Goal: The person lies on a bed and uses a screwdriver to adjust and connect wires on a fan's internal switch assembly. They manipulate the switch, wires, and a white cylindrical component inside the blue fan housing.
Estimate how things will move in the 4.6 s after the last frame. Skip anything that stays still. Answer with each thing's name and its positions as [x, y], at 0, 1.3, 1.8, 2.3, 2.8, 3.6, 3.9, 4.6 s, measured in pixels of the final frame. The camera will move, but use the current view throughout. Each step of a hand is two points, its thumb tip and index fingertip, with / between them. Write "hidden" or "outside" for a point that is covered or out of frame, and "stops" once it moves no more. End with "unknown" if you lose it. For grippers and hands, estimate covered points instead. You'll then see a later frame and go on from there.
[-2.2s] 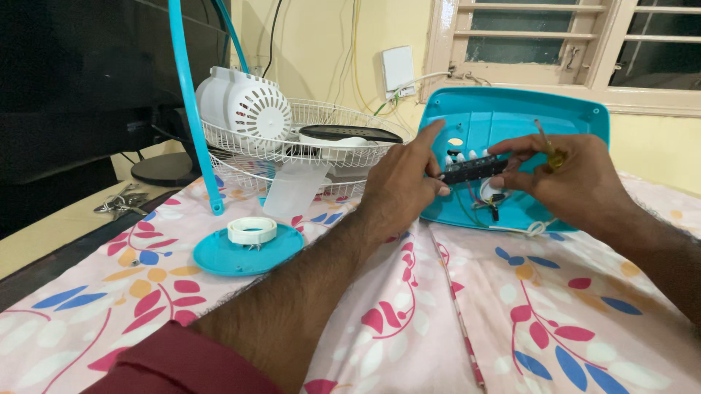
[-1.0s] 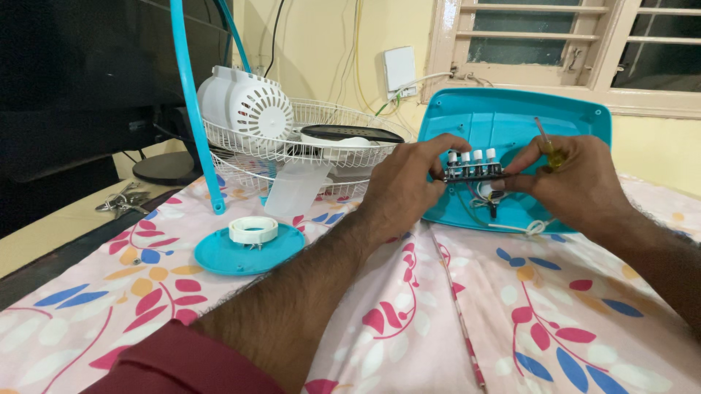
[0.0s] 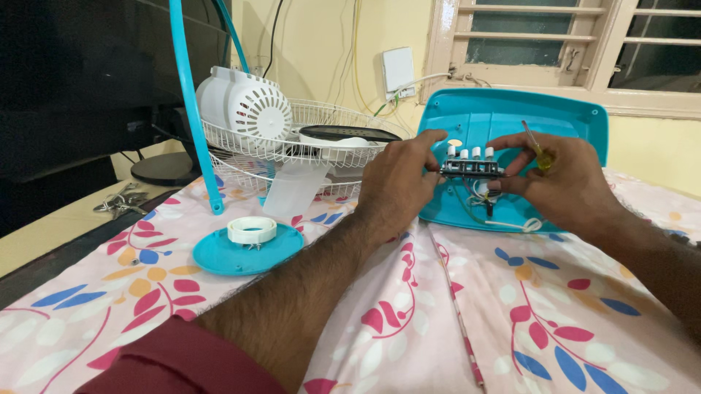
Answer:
yellow-handled screwdriver: [542, 156] [525, 171] [526, 168] [516, 164] [524, 163] stops
left hand: [439, 178]/[443, 137] [428, 187]/[453, 157] [430, 182]/[460, 139] [428, 187]/[458, 145] [426, 186]/[456, 153] [427, 188]/[446, 155] [428, 181]/[441, 150] [431, 186]/[451, 148]
right hand: [495, 191]/[491, 150] [490, 196]/[470, 151] [483, 199]/[479, 156] [489, 197]/[472, 157] [487, 194]/[490, 157] [489, 196]/[489, 158] [489, 195]/[491, 145] [490, 195]/[490, 151]

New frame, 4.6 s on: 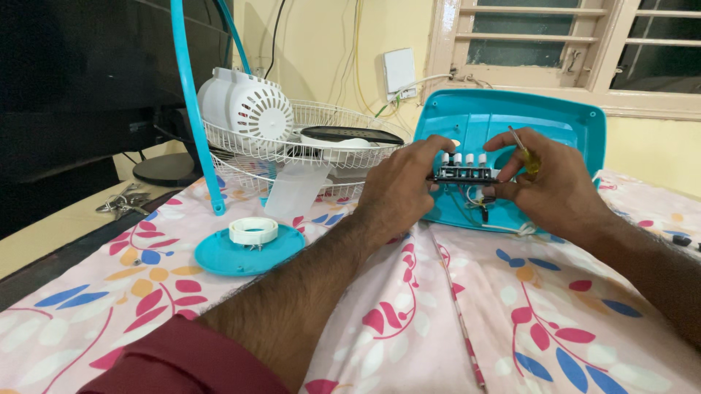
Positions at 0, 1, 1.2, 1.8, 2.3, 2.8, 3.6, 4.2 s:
black switch assembly with white buttons: [463, 173] [475, 151] [474, 146] [472, 147] [468, 155] [470, 155] [465, 155] [467, 168]
yellow-handled screwdriver: [529, 160] [562, 146] [557, 144] [547, 152] [544, 149] [545, 148] [530, 144] [519, 154]
left hand: [432, 186]/[452, 148] [447, 168]/[442, 163] [446, 163]/[442, 157] [448, 165]/[446, 169] [441, 179]/[438, 179] [446, 180]/[441, 183] [435, 189]/[430, 185] [428, 182]/[418, 164]
right hand: [491, 195]/[490, 151] [502, 171]/[515, 152] [502, 168]/[513, 153] [498, 160]/[502, 157] [496, 159]/[497, 153] [498, 154]/[500, 153] [481, 151]/[486, 153] [479, 158]/[483, 158]

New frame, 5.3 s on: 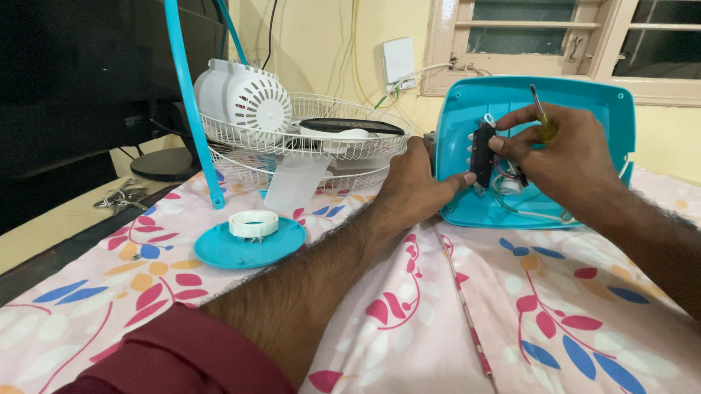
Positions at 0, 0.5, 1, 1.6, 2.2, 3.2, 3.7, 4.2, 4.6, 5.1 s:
black switch assembly with white buttons: [482, 154] [479, 154] [480, 155] [466, 151] [467, 150] hidden hidden hidden hidden hidden
yellow-handled screwdriver: [545, 126] [540, 127] [575, 115] [573, 128] [591, 122] [586, 117] [575, 124] [593, 118] [580, 126] [579, 126]
blue fan base housing: [533, 151] [532, 152] [534, 153] [522, 150] stops
white cylindrical capacitor: [507, 184] [507, 184] [507, 184] [507, 184] [508, 150] [508, 150] [503, 156] [513, 155] [507, 160] [509, 159]
left hand: [472, 181]/[430, 156] [469, 181]/[429, 155] [474, 179]/[429, 158] [458, 172]/[417, 155] [459, 173]/[416, 153] [485, 146]/[486, 112] [507, 168]/[490, 140] [507, 173]/[492, 139] [506, 167]/[502, 125] [506, 174]/[493, 133]
right hand: [497, 148]/[504, 130] [495, 142]/[495, 133] [520, 126]/[524, 121] [532, 157]/[532, 158] [536, 151]/[541, 133] [532, 137]/[536, 130] [521, 149]/[537, 130] [524, 139]/[540, 121] [523, 144]/[526, 133] [527, 141]/[531, 134]

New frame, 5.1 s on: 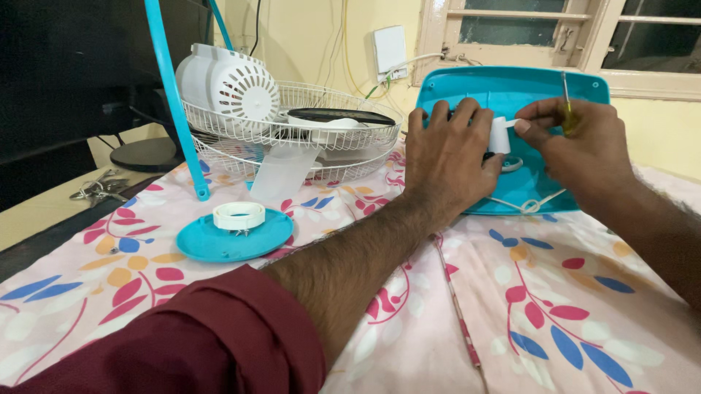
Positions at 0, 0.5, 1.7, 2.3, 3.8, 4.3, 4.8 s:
left hand: [496, 162]/[484, 121] [488, 153]/[493, 122] [494, 191]/[486, 105] [491, 190]/[489, 117] [504, 180]/[485, 120] [511, 177]/[486, 117] [510, 178]/[489, 120]
right hand: [518, 129]/[522, 122] [516, 128]/[521, 120] [527, 125]/[533, 119] [511, 133]/[520, 136] [507, 149]/[530, 122] [506, 152]/[525, 132] [504, 154]/[521, 130]

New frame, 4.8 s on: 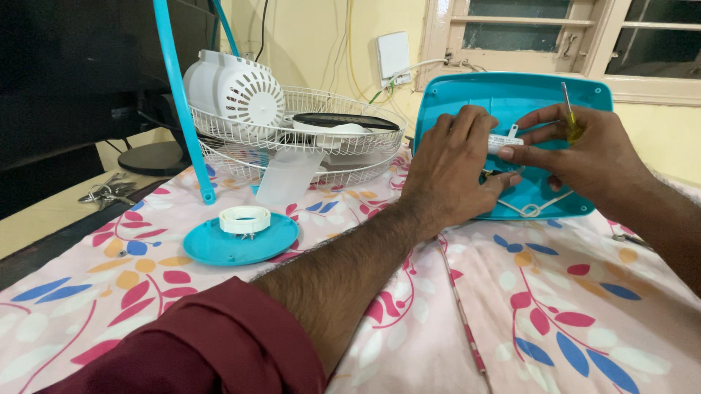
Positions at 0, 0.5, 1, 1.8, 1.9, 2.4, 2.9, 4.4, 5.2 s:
yellow-handled screwdriver: [573, 124] [573, 121] [580, 118] [570, 125] [574, 123] [568, 123] [566, 118] [572, 118] [583, 250]
left hand: [514, 182]/[493, 124] [510, 183]/[488, 123] [512, 182]/[487, 129] [515, 182]/[485, 127] [515, 183]/[486, 130] [518, 178]/[487, 129] [514, 174]/[497, 126] [495, 163]/[496, 120] [491, 169]/[487, 134]
right hand: [508, 158]/[525, 135] [508, 158]/[528, 129] [514, 146]/[531, 126] [515, 148]/[534, 116] [520, 137]/[527, 124] [512, 150]/[514, 133] [521, 133]/[521, 117] [540, 131]/[552, 143] [593, 234]/[597, 227]

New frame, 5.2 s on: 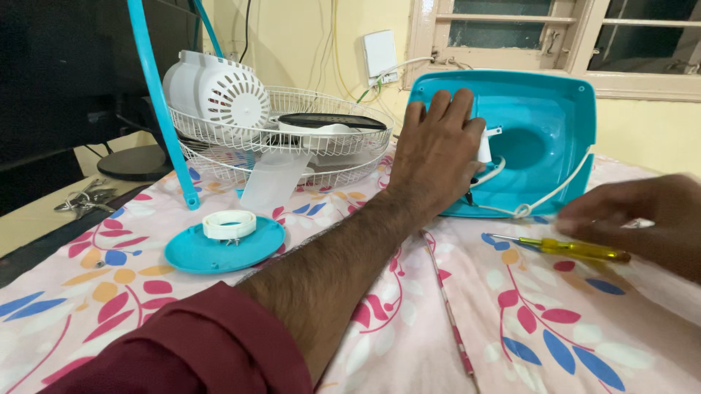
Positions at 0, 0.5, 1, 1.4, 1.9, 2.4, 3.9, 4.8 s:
white cylindrical capacitor: [483, 146] [481, 125] [480, 134] [479, 140] stops
left hand: [476, 167]/[471, 133] [483, 156]/[480, 113] [477, 160]/[481, 113] [476, 165]/[486, 117] [476, 167]/[485, 118] [475, 166]/[483, 119] [473, 165]/[484, 119] [476, 164]/[489, 116]
right hand: [578, 230]/[582, 222] [668, 204]/[668, 194] unknown

